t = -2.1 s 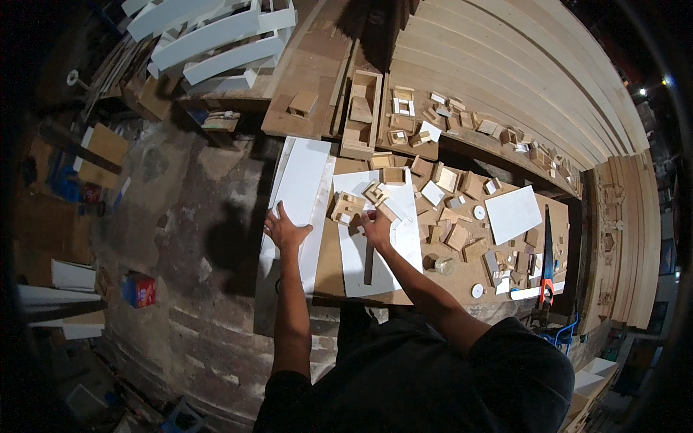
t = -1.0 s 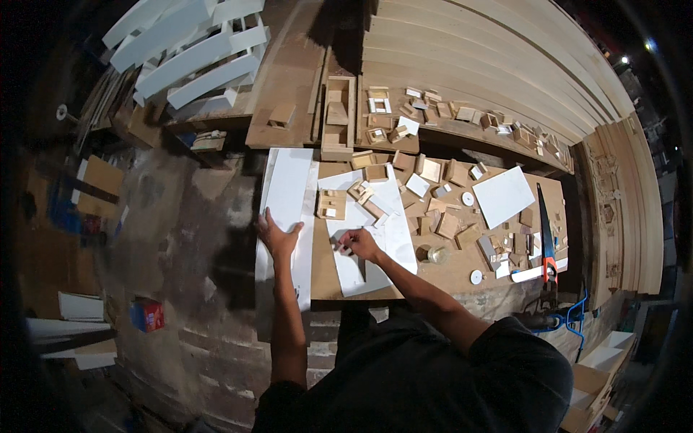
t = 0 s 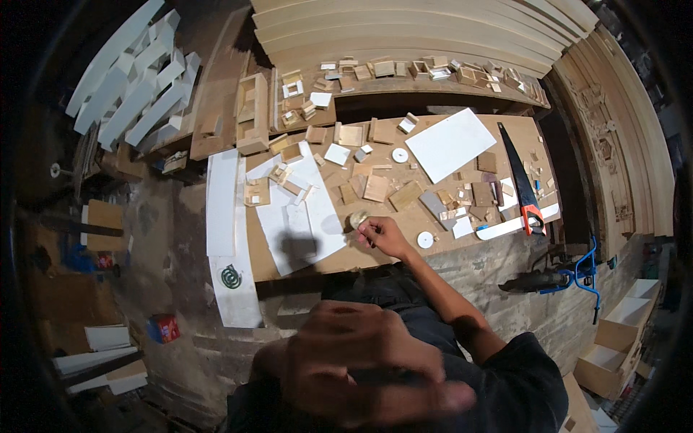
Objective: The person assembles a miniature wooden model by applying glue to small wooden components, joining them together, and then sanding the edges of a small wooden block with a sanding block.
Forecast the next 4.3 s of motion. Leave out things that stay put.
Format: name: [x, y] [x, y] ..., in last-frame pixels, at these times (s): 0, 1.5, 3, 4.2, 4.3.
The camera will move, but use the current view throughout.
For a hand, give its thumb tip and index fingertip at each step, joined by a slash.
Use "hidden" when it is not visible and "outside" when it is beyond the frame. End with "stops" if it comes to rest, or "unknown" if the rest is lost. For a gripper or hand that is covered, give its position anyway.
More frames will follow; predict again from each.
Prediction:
square plywood block: [376, 188] [376, 188] [378, 182] [392, 245] [389, 247]
left hand: [428, 391]/[437, 371] [494, 366]/[510, 369] [393, 190]/[378, 178] [388, 246]/[389, 241] [385, 248]/[386, 244]
right hand: [361, 229]/[361, 234] [397, 238]/[393, 238] [457, 182]/[458, 186] [398, 208]/[396, 204] [396, 201]/[395, 196]

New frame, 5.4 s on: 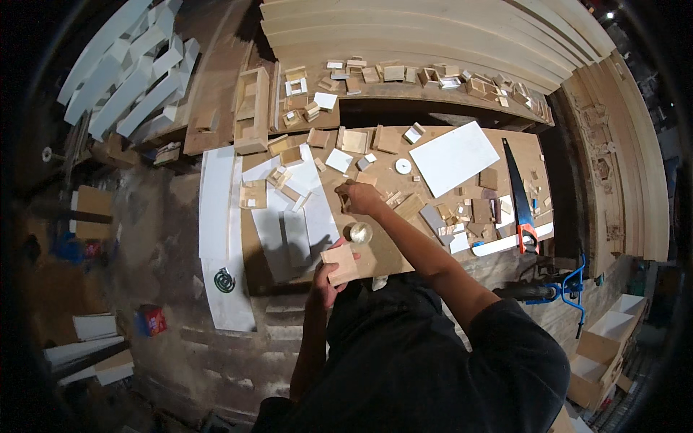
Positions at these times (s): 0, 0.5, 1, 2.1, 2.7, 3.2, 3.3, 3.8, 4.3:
square plywood block: [340, 264] [345, 269] [395, 260] [438, 249] [421, 260] [416, 254] [415, 254] [420, 253] [413, 232]
small rectangular plywood piece: [344, 197] [360, 202] [401, 218] [439, 247] [417, 219] [415, 215] [414, 215] [411, 212] [420, 215]
left hand: [332, 262]/[342, 243] [321, 258]/[345, 247] [368, 227]/[395, 235] [431, 264]/[404, 203] [380, 242]/[397, 230] [376, 212]/[407, 220] [377, 214]/[407, 221] [379, 217]/[404, 218] [424, 253]/[384, 189]
right hand: [346, 206]/[342, 194] [354, 216]/[351, 203] [408, 240]/[395, 218] [440, 247]/[439, 237] [438, 234]/[423, 204] [434, 225]/[425, 201] [433, 225]/[425, 200] [432, 222]/[420, 199] [436, 249]/[425, 217]

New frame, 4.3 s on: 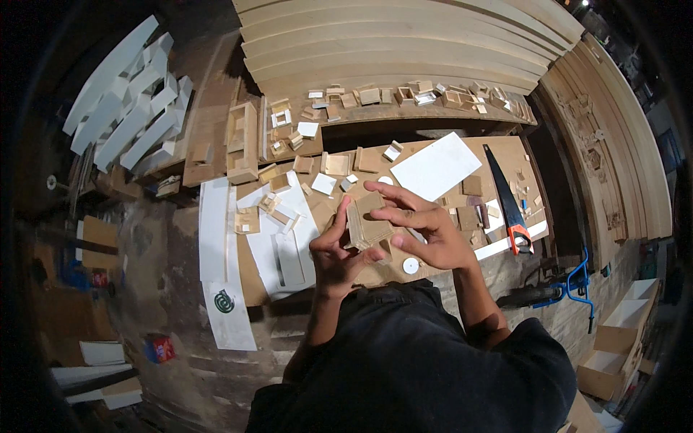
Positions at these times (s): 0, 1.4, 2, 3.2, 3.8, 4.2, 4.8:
square plywood block: [356, 227] [367, 227] [369, 249] [361, 249] [371, 255] [387, 251] [393, 238]
small rectangular plywood piece: [375, 216] [380, 212] [372, 215] [390, 220] [394, 221] [378, 214] [374, 212]
left hand: [383, 252]/[346, 200] [392, 253]/[355, 196] [370, 237]/[367, 211] [339, 213]/[381, 215] [346, 216]/[388, 215] [388, 235]/[368, 208] [367, 230]/[365, 213]
right hand: [388, 245]/[373, 216] [385, 241]/[377, 205] [389, 217]/[376, 208] [402, 261]/[369, 203] [417, 257]/[379, 197] [404, 292]/[384, 191] [391, 254]/[392, 223]

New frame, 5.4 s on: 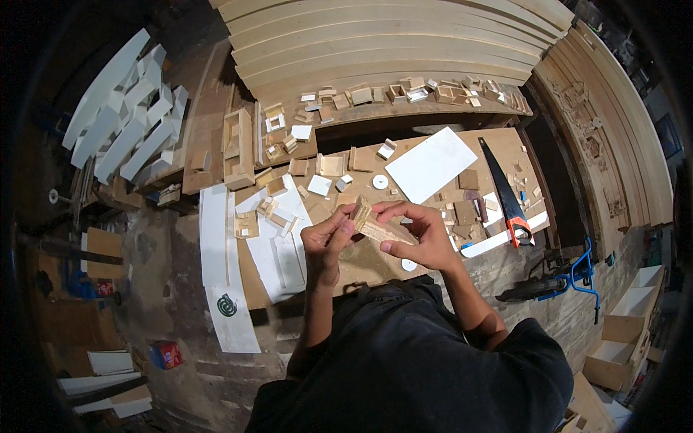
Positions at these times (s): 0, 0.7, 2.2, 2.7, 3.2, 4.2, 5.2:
square plywood block: [387, 233] [390, 235] [404, 241] [448, 232] [424, 248] [436, 231] [432, 231]
small rectangular plywood piece: [360, 212] [360, 218] [368, 225] [354, 267] hidden hidden hidden
rolled reddish sandpaper: [481, 209] [481, 209] [481, 209] [481, 209] [481, 209] [481, 208] [465, 223]
left hand: [346, 220]/[351, 204] [345, 233]/[351, 208] [355, 249]/[357, 214] [347, 265]/[364, 269] [342, 264]/[345, 272] [409, 209]/[445, 206] [422, 210]/[431, 201]
right hand: [384, 247]/[379, 220] [384, 255]/[384, 225] [402, 261]/[400, 232] [475, 214]/[436, 216] [428, 243]/[419, 240] [479, 211]/[484, 209] [461, 230]/[469, 224]

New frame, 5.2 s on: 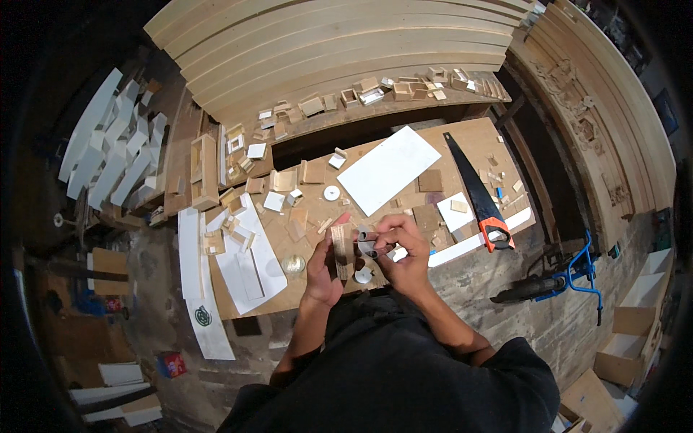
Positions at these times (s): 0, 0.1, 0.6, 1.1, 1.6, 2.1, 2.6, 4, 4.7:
square plywood block: [342, 250] [347, 256] [355, 274] [361, 272] [361, 271] [366, 273] [372, 278] [395, 279] [367, 268]
rolled reddish sandpaper: [368, 241] [373, 238] [370, 248] [369, 248] [369, 248] [428, 217] [393, 245] [416, 256] [385, 251]
left hand: [323, 230]/[346, 216] [328, 235]/[349, 221] [345, 249]/[371, 237] [354, 245]/[373, 238] [359, 251]/[367, 231] [354, 240]/[377, 238] [362, 236]/[376, 228] [389, 234]/[405, 229] [387, 265]/[380, 246]
right hand: [371, 248]/[376, 242] [378, 248]/[381, 241] [389, 267]/[368, 259] [389, 265]/[367, 254] [398, 273]/[366, 264] [423, 230]/[423, 216] [407, 267]/[386, 258] [432, 255]/[413, 244] [409, 261]/[387, 250]

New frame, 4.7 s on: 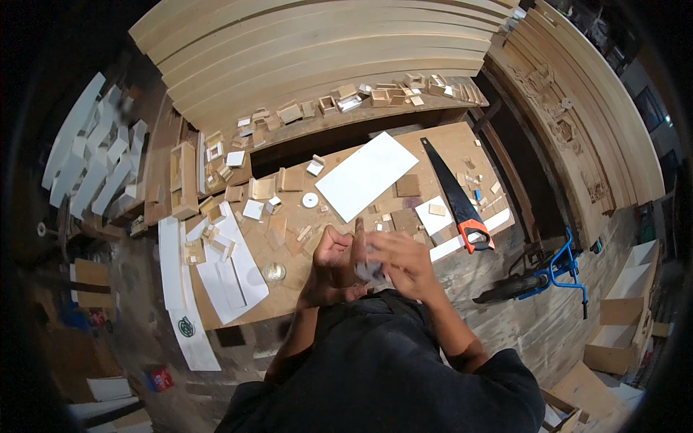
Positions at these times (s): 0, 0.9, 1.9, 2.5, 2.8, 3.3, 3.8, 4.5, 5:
square plywood block: [346, 273] hidden [392, 307] [414, 282] [428, 219] [417, 207] [376, 194] [291, 270] [314, 300]
rolled reddish sandpaper: [364, 254] [346, 252] [398, 276] [453, 275] [471, 224] [442, 204] [391, 237] [330, 235] [300, 272]
left hand: [367, 269]/[359, 250] [339, 259]/[354, 242] [358, 290]/[391, 256] [390, 275]/[417, 243] [414, 222]/[428, 203] [405, 194]/[424, 180] [358, 211]/[378, 199] [299, 260]/[305, 238] [310, 287]/[313, 275]
right hand: [388, 264]/[366, 253] [385, 256]/[361, 244] [427, 293]/[400, 289] [464, 288]/[458, 276] [481, 236]/[475, 227] [465, 209]/[449, 199] [410, 254]/[388, 246] [346, 251]/[322, 245] [328, 288]/[304, 275]

